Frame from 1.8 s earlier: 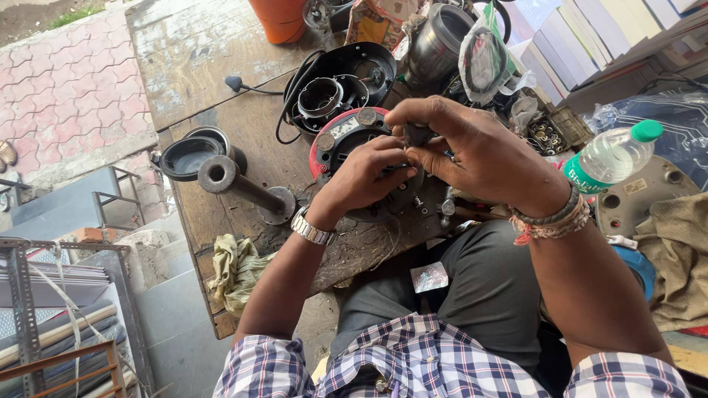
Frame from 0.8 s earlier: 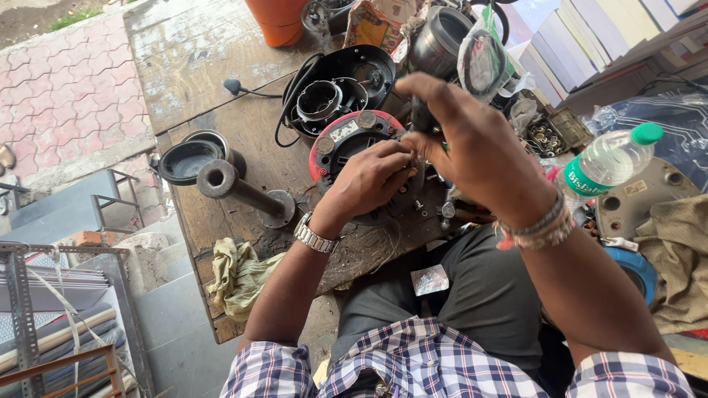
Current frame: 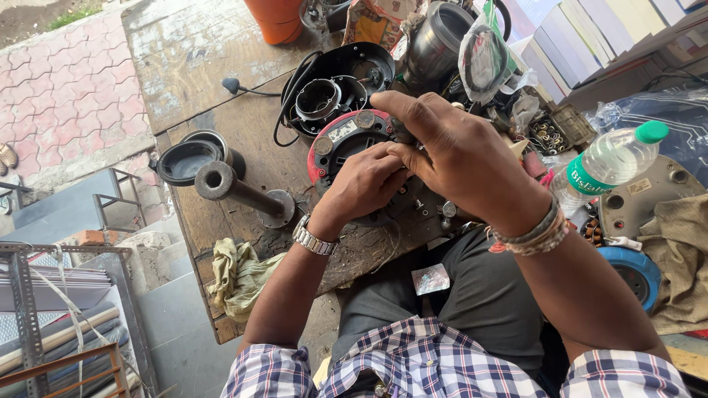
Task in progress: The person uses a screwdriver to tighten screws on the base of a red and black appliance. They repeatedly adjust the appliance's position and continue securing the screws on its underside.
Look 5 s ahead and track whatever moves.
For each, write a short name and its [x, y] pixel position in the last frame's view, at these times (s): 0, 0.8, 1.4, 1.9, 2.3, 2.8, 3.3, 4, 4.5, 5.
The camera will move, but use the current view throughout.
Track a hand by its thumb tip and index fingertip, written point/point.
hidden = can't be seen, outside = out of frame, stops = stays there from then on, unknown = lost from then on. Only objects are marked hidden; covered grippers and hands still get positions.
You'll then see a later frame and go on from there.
red and black appliance base: [360, 166] [367, 170] [365, 192] [368, 214] [368, 216] [369, 219] [369, 218] [365, 189] [362, 186] [359, 185]
black-handled screwdriver: [403, 133] [414, 136] [412, 113] [487, 168] [471, 178] [449, 185] [446, 201] [376, 132] [384, 125] [389, 117]
left hand: [406, 176]/[410, 165] [356, 231]/[361, 176] [407, 234]/[378, 227] [417, 258]/[393, 253] [416, 262]/[392, 255] [418, 263]/[393, 258] [418, 264]/[393, 258] [407, 232]/[378, 224] stops
right hand: [392, 152]/[376, 97] [403, 161]/[403, 106] [395, 130]/[401, 64] [472, 181]/[520, 118] [458, 195]/[491, 138] [435, 197]/[463, 152] [441, 221]/[447, 204] [367, 104]/[352, 102] [345, 93]/[363, 116] [396, 57]/[385, 63]

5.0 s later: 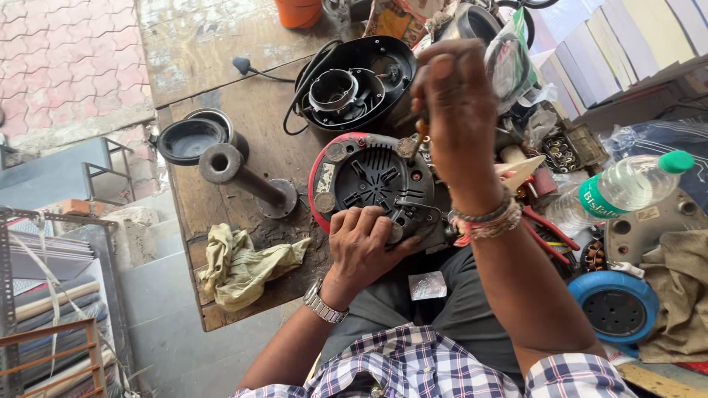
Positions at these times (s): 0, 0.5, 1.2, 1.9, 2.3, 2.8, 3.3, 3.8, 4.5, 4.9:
black-handled screwdriver: [420, 124] [421, 127] [426, 126] [424, 116] [416, 118] [440, 121] [434, 121] [551, 122] [466, 141] [466, 141]
right hand: [438, 62]/[422, 66] [421, 98]/[408, 117] [434, 68]/[432, 67] [419, 54]/[418, 65] [404, 66]/[402, 86] [469, 54]/[451, 53] [436, 85]/[426, 91] [520, 135]/[566, 100] [538, 154]/[543, 150] [517, 203]/[516, 194]

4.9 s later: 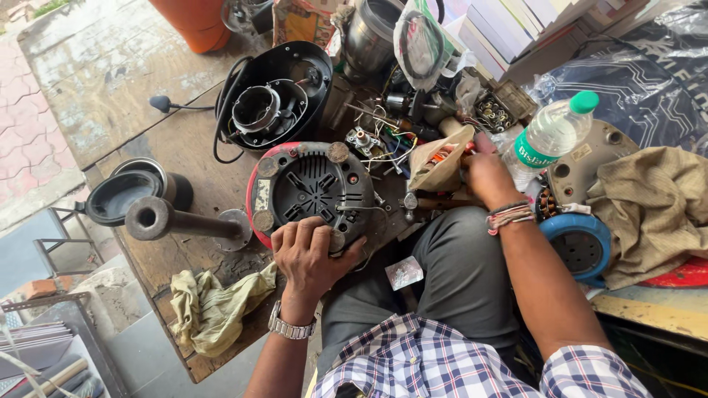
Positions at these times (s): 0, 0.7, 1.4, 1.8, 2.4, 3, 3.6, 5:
orange-handled screwdriver: hidden hidden [523, 133] [370, 139] [316, 141] [323, 132] [314, 140] [312, 124]
right hand: [467, 171]/[464, 163] [466, 152]/[467, 146] [533, 104]/[551, 78] [418, 75]/[406, 57] [296, 67]/[279, 79] [297, 49]/[319, 94] [285, 108]/[282, 123] [282, 89]/[298, 120]

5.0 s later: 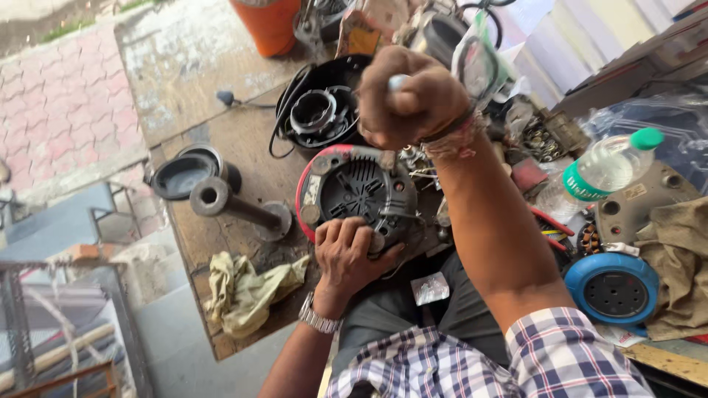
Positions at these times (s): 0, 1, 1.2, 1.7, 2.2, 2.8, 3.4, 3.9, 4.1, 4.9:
red and black appliance base: [357, 198] [358, 202] [355, 204] [356, 202] [355, 202] [355, 201] [357, 203] [349, 210] stops
orange-handled screwdriver: [396, 122] [388, 123] [386, 130] [388, 130] [388, 130] [399, 124] [396, 129] [377, 140] [384, 139] [378, 136]
left hand: [401, 246]/[370, 239] [399, 248]/[370, 241] [398, 248]/[369, 241] [399, 247]/[371, 240] [397, 247]/[370, 240] [398, 246]/[369, 241] [391, 233]/[361, 207] [399, 161]/[403, 157] [402, 158]/[405, 155] [395, 160]/[400, 152]
right hand: [376, 87]/[385, 116] [371, 56]/[364, 72] [360, 67]/[358, 73] [361, 72]/[360, 80] [374, 73]/[363, 96] [393, 74]/[373, 82] [375, 89]/[370, 75] [324, 123]/[341, 103] [357, 123]/[391, 91] [359, 117]/[363, 89]

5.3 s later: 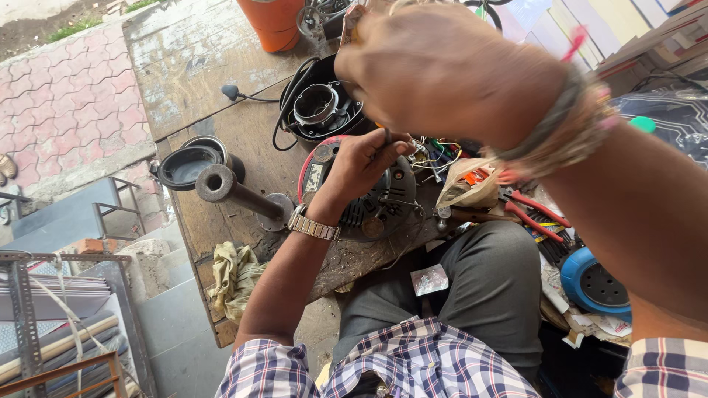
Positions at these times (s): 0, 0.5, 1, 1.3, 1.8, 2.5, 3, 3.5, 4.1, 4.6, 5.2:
red and black appliance base: [357, 187] [362, 185] [362, 185] [373, 177] [364, 172] [370, 169] [372, 176] [370, 180] [380, 161] [379, 156] [381, 149]
orange-handled screwdriver: [386, 124] [455, 116] [419, 192] [394, 174] [475, 164] [532, 191] [527, 214] [444, 195] [447, 107] [441, 113] [422, 94]
left hand: [404, 145]/[407, 141] [364, 105]/[372, 94] [364, 104]/[364, 97] [357, 187]/[356, 176] [390, 215]/[371, 188] [414, 213]/[401, 193] [415, 220]/[404, 204] [416, 216]/[400, 198] [419, 164]/[422, 151] [417, 158]/[410, 154] [415, 145]/[415, 146]
right hand: [359, 97]/[364, 69] [436, 121]/[485, 59] [397, 206]/[410, 166] [387, 197]/[396, 141] [441, 178]/[503, 127] [513, 201]/[617, 187] [505, 226]/[600, 215] [433, 215]/[440, 190] [421, 80]/[417, 82] [442, 63]/[421, 80] [400, 29]/[379, 43]

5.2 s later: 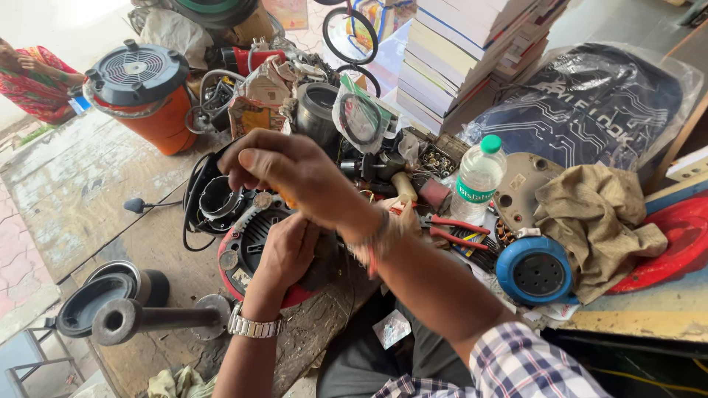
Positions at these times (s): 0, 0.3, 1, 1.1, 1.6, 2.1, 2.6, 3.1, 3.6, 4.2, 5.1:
red and black appliance base: [275, 251] [275, 263] [275, 257] [277, 255] [282, 258] [282, 258] [283, 257] [280, 259] stops
orange-handled screwdriver: [288, 197] hidden hidden hidden hidden [287, 177] [281, 184] [291, 214] [286, 222] [285, 213] [293, 213]
left hand: [319, 224]/[320, 223] [321, 245]/[321, 243] [320, 235]/[320, 225] [320, 228]/[317, 224] [319, 228]/[322, 224] [313, 230]/[313, 228] [316, 231]/[314, 228] [320, 229]/[318, 230] [318, 227]/[313, 234] [316, 226]/[319, 224] [323, 227]/[323, 222]
right hand: [243, 154]/[230, 167] [256, 175]/[262, 200] [265, 150]/[249, 158] [249, 150]/[245, 174] [276, 149]/[267, 152] [245, 167]/[243, 163] [233, 174]/[234, 186] [243, 195]/[243, 216] [241, 214]/[234, 240] [230, 192]/[232, 214] [250, 223]/[218, 172]

